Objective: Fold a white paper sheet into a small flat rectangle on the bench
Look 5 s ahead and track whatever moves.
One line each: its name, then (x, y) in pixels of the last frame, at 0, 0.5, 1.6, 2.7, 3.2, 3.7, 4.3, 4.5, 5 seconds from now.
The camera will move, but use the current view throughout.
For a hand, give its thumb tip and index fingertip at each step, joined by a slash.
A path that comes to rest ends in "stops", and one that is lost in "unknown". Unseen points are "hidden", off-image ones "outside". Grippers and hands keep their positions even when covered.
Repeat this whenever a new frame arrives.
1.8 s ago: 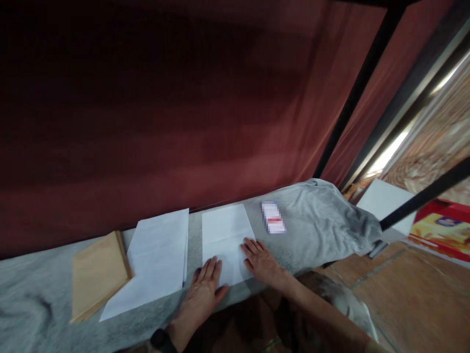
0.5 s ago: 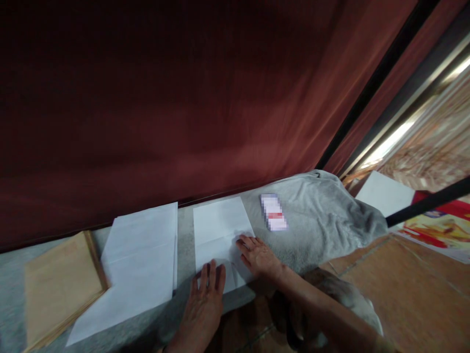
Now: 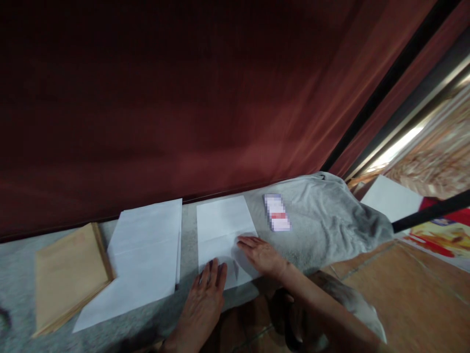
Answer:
white paper sheet: (226, 237) (226, 236) (228, 244) (226, 233) (224, 233) (227, 252) (225, 246) stops
left hand: (211, 291)/(225, 268) (200, 284)/(216, 272) (194, 270)/(209, 259) (201, 254)/(203, 254) (201, 252)/(202, 257) (193, 264)/(204, 262) (227, 271)/(223, 249) (221, 272)/(210, 250) (239, 235)/(234, 219)
right hand: (246, 256)/(236, 246) (269, 262)/(246, 249) (260, 256)/(245, 249) (252, 239)/(252, 241) (252, 240)/(252, 244) (260, 248)/(243, 250) (228, 272)/(227, 250) (237, 264)/(236, 243) (236, 262)/(238, 241)

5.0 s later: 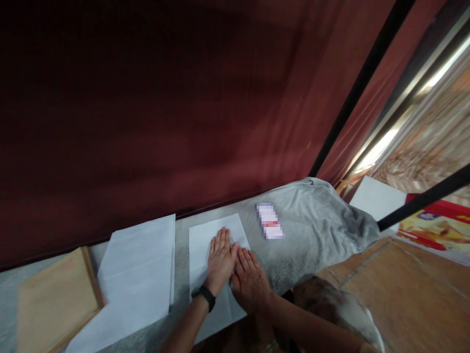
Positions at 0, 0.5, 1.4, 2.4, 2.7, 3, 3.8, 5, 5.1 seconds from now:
white paper sheet: (219, 263) (218, 264) (221, 259) (221, 260) (215, 248) (213, 246) (218, 251) (219, 249) (219, 247)
left hand: (234, 247)/(228, 232) (213, 247)/(214, 232) (225, 287)/(224, 265) (201, 306)/(206, 300) (198, 272)/(191, 257) (196, 269)/(190, 257) (195, 272)/(194, 255) (217, 239)/(215, 225) (217, 237)/(215, 225)
right hand: (232, 275)/(233, 253) (214, 251)/(214, 236) (228, 287)/(227, 263) (258, 277)/(243, 267) (248, 254)/(242, 253) (247, 247)/(244, 248) (246, 251)/(244, 238) (226, 258)/(228, 240) (226, 259)/(229, 240)

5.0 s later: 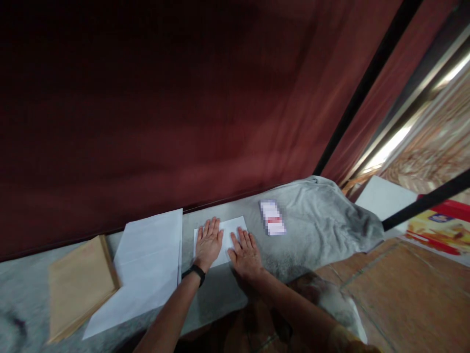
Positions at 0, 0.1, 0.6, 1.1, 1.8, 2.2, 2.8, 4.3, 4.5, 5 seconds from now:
white paper sheet: (222, 242) (223, 241) (221, 243) (220, 243) (214, 243) (224, 257) stops
left hand: (221, 233)/(219, 220) (221, 232)/(219, 220) (221, 226)/(221, 225) (221, 223)/(214, 226) (210, 246)/(210, 239) (211, 255)/(211, 252) (205, 252)/(197, 233) (226, 255)/(224, 238) (227, 252)/(220, 236) (215, 256)/(208, 241)
right hand: (229, 252)/(232, 234) (229, 252)/(232, 234) (228, 253)/(232, 234) (241, 238)/(248, 217) (225, 269)/(218, 252) (248, 243)/(245, 226) (226, 259)/(224, 243) (231, 248)/(230, 233) (232, 248)/(231, 232) (224, 255)/(224, 240)

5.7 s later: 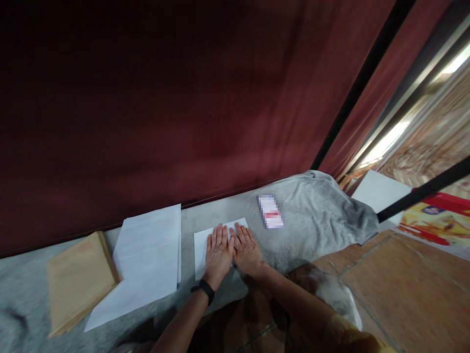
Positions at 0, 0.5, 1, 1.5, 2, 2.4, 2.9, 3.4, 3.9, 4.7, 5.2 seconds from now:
left hand: (229, 243)/(226, 229) (217, 253)/(208, 238) (218, 254)/(208, 238) (221, 259)/(214, 241) (223, 266)/(216, 247) (221, 265)/(218, 246) (226, 258)/(224, 240) (216, 255)/(208, 240) (215, 256)/(206, 240) (231, 269)/(230, 248) (217, 264)/(224, 246)
right hand: (230, 247)/(230, 230) (228, 247)/(231, 230) (222, 257)/(224, 238) (230, 253)/(230, 235) (230, 252)/(232, 233) (222, 254)/(223, 237) (230, 250)/(229, 233) (232, 250)/(232, 233) (226, 256)/(224, 238) (247, 237)/(247, 228) (240, 243)/(237, 238)

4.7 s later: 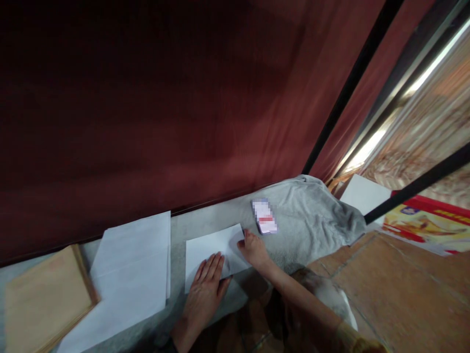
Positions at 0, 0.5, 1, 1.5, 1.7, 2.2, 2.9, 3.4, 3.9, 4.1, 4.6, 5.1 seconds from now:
white paper sheet: (216, 255) (218, 249) (215, 259) (215, 268) (215, 263) (220, 266) (215, 249) stops
left hand: (226, 278)/(225, 257) (211, 274)/(218, 254) (199, 281)/(212, 268) (194, 298)/(212, 278) (193, 291)/(207, 277) (186, 295)/(213, 274) (201, 264)/(201, 263) (200, 260)/(198, 252) (200, 259)/(198, 254) (199, 258)/(199, 255) (199, 256)/(199, 259) (199, 256)/(199, 261)
right hand: (242, 244)/(241, 234) (235, 251)/(232, 246) (248, 264)/(239, 254) (241, 269)/(228, 266) (240, 265)/(229, 264) (243, 268)/(229, 263) (234, 250)/(233, 248) (234, 245)/(234, 241) (232, 247)/(230, 232) (218, 261)/(217, 243) (216, 260)/(216, 243) (219, 257)/(222, 239)

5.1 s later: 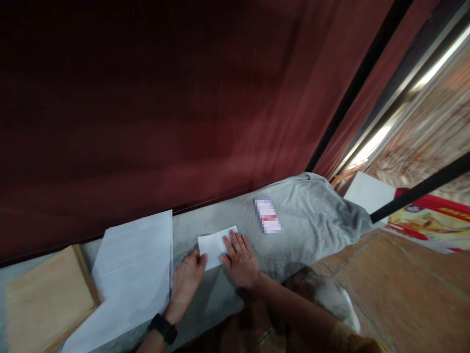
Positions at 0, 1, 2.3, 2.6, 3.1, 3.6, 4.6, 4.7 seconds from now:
left hand: (202, 256)/(202, 261) (196, 259)/(193, 259) (229, 272)/(231, 253) (231, 272)/(230, 253) (216, 269)/(220, 250) (221, 248)/(222, 232) (218, 262)/(219, 244) (222, 265)/(223, 246)
right hand: (222, 257)/(225, 238) (239, 224)/(237, 225) unknown

